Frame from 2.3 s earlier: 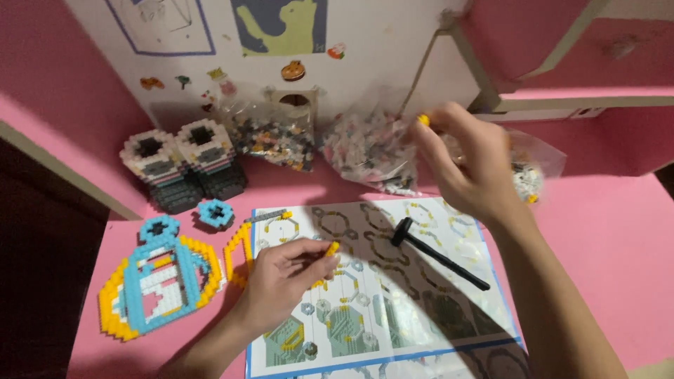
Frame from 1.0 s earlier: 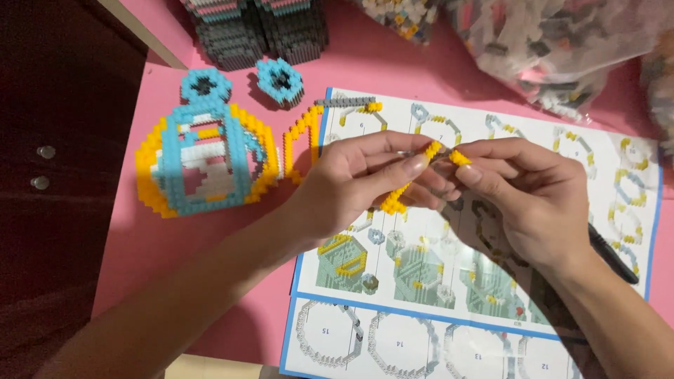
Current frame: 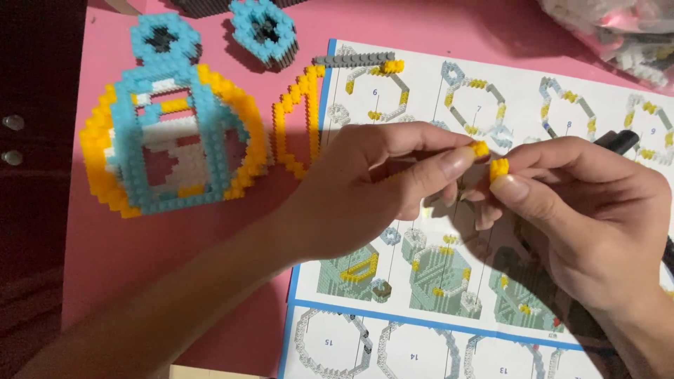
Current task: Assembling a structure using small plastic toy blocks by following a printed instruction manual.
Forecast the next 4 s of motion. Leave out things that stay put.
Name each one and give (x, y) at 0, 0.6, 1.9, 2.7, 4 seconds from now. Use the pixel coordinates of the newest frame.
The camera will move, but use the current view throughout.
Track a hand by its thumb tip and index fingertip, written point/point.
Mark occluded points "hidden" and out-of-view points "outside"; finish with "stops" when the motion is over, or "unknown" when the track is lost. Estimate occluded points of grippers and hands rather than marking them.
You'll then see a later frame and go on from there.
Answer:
long yellow block strip: (476, 152) (477, 166) (480, 174) (474, 174) (467, 172)
small yellow block: (499, 168) (490, 171) (507, 178) (486, 177) (479, 172)
left hand: (460, 159)/(480, 158) (456, 166)/(480, 164) (473, 181)/(496, 165) (455, 180)/(485, 161) (449, 178)/(478, 159)
right hand: (503, 186)/(501, 168) (507, 183)/(484, 186) (518, 184)/(493, 189) (506, 188)/(488, 204) (493, 184)/(477, 205)

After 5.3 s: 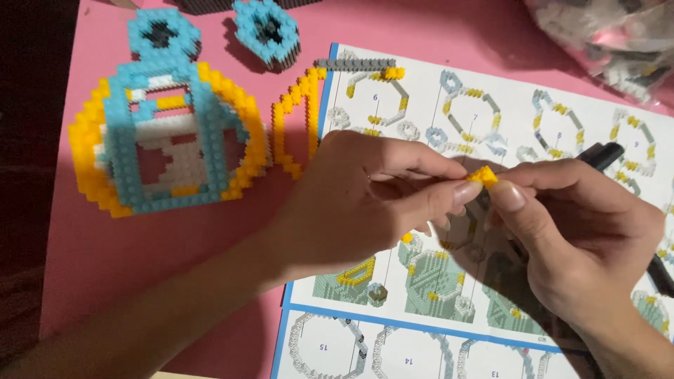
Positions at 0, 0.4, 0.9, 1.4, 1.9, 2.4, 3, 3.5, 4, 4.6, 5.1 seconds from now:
long yellow block strip: (474, 179) (427, 221) (425, 224) (431, 224) (435, 220) (431, 222) (418, 232) (417, 242) (416, 244) (435, 240) (438, 251)
small yellow block: (489, 177) (491, 182) (490, 184) (486, 196) (486, 191) (474, 193) hidden hidden hidden hidden hidden
left hand: (472, 192)/(481, 181) (465, 190)/(473, 185) (465, 192)/(473, 184) (464, 180)/(470, 191) (463, 180)/(470, 189) (444, 182)/(453, 189) (457, 163)/(452, 180) (453, 151)/(447, 175) (454, 159)/(447, 173) (473, 200)/(441, 179) (477, 207)/(445, 189)
right hand: (505, 184)/(506, 182) (495, 193)/(503, 180) (494, 198)/(500, 192) (484, 202)/(492, 198) (485, 198)/(491, 193) (471, 206)/(479, 192) (457, 223)/(471, 208) (384, 323)/(452, 209) (389, 296)/(445, 212) (478, 321)/(458, 282) (467, 267)/(467, 238)

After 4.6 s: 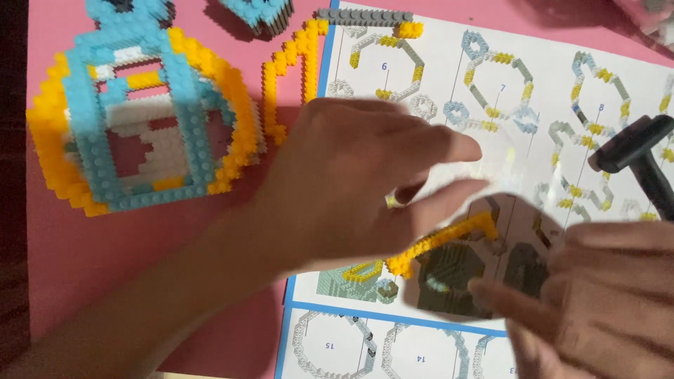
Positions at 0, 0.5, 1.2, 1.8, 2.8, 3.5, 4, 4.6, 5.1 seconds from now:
long yellow block strip: (442, 237) (445, 249) (515, 218) (469, 239) (463, 250) (463, 260) (463, 260) (459, 264) (460, 253)
left hand: (488, 190)/(451, 167) (493, 199)/(455, 179) (510, 216)/(430, 262) (471, 160)/(373, 192) (474, 168)/(375, 197) (478, 173)/(382, 197) (480, 173)/(380, 198) (480, 180)/(390, 200) (485, 205)/(440, 211)
right hand: (490, 326)/(468, 282) (478, 264)/(479, 231) (555, 202)/(540, 183) (523, 204)/(513, 203) (511, 213)/(498, 196) (504, 233)/(491, 214) (504, 230)/(495, 215) (508, 254)/(495, 229) (531, 250)/(520, 229)

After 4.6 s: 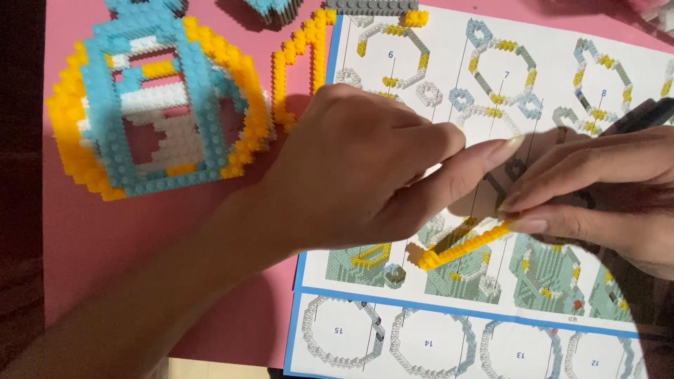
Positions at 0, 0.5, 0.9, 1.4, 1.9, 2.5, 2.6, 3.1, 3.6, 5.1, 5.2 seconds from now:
long yellow block strip: (470, 243) (474, 228) (488, 216) (499, 198) (510, 140) (479, 98) (481, 103) (487, 86) (501, 77) (531, 51) (532, 65)
small yellow block: hidden hidden hidden hidden hidden hidden hidden hidden hidden (552, 120) (566, 122)
left hand: (493, 152)/(404, 176) (499, 174)/(453, 184) (469, 249)/(489, 208) (466, 260)/(498, 197) (465, 211)/(469, 187) (462, 166)/(469, 148) (463, 161)/(473, 145) (480, 151)/(481, 131) (480, 138)/(494, 116) (496, 138)/(508, 122) (495, 141)/(508, 133)
right hand: (517, 235)/(504, 211) (540, 231)/(529, 211) (569, 214)/(544, 216) (582, 197)/(556, 197) (638, 181)/(603, 124) outside outside outside outside (583, 124)/(559, 107) (588, 132)/(566, 111)

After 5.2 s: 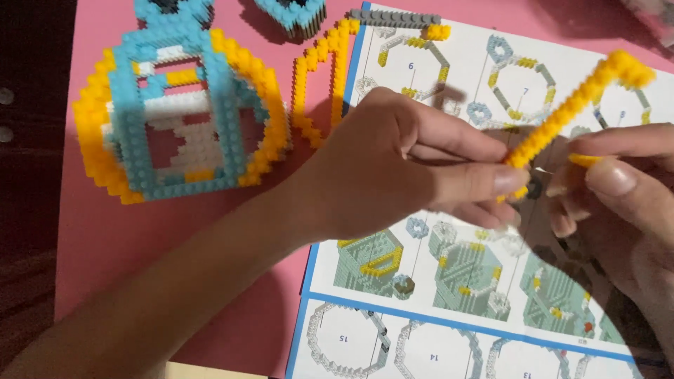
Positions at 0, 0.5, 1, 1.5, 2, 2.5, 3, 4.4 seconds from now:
long yellow block strip: (560, 116) (556, 155) (561, 146) (563, 138) (555, 149) (559, 164) (546, 169) (541, 176)
small yellow block: (584, 161) (587, 185) (582, 196) (542, 210) (528, 211) (517, 223) (511, 227) (506, 231)
left hand: (521, 189)/(530, 174) (507, 201)/(525, 192) (505, 192)/(520, 186) (514, 191)/(521, 186) (521, 197)/(522, 196) (524, 201)/(527, 218) (516, 204)/(519, 221) (515, 205)/(517, 219)
right hand: (607, 173)/(585, 150) (593, 204)/(577, 185) (577, 214)/(569, 196) (550, 226)/(538, 205) (547, 230)/(528, 213) (537, 242)/(520, 225) (532, 246)/(514, 223) (531, 252)/(508, 228)

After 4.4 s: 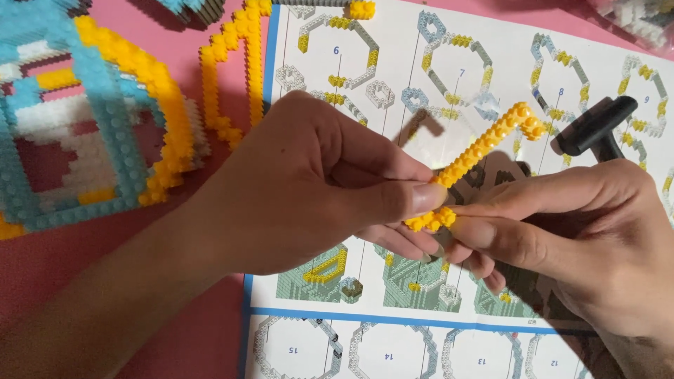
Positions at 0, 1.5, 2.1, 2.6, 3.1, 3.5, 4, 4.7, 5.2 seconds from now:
long yellow block strip: (474, 158) (462, 112) (463, 96) (460, 80) (465, 83) (490, 87) (493, 98) (490, 155) (440, 164)
small yellow block: hidden hidden hidden hidden hidden (468, 314) (459, 297) (465, 285) hidden
left hand: (441, 194)/(449, 206) (427, 159)/(429, 147) (451, 140)/(452, 143) (461, 138)/(457, 126) (452, 195)/(464, 152) (450, 177)/(462, 152) (435, 183)/(457, 152) (433, 194)/(454, 165) (427, 177)/(473, 172)
right hand: (471, 237)/(449, 213) outside outside outside (476, 294)/(485, 289) (476, 331)/(477, 310) (480, 321)/(462, 286) (472, 302)/(454, 256) (530, 221)/(507, 210)

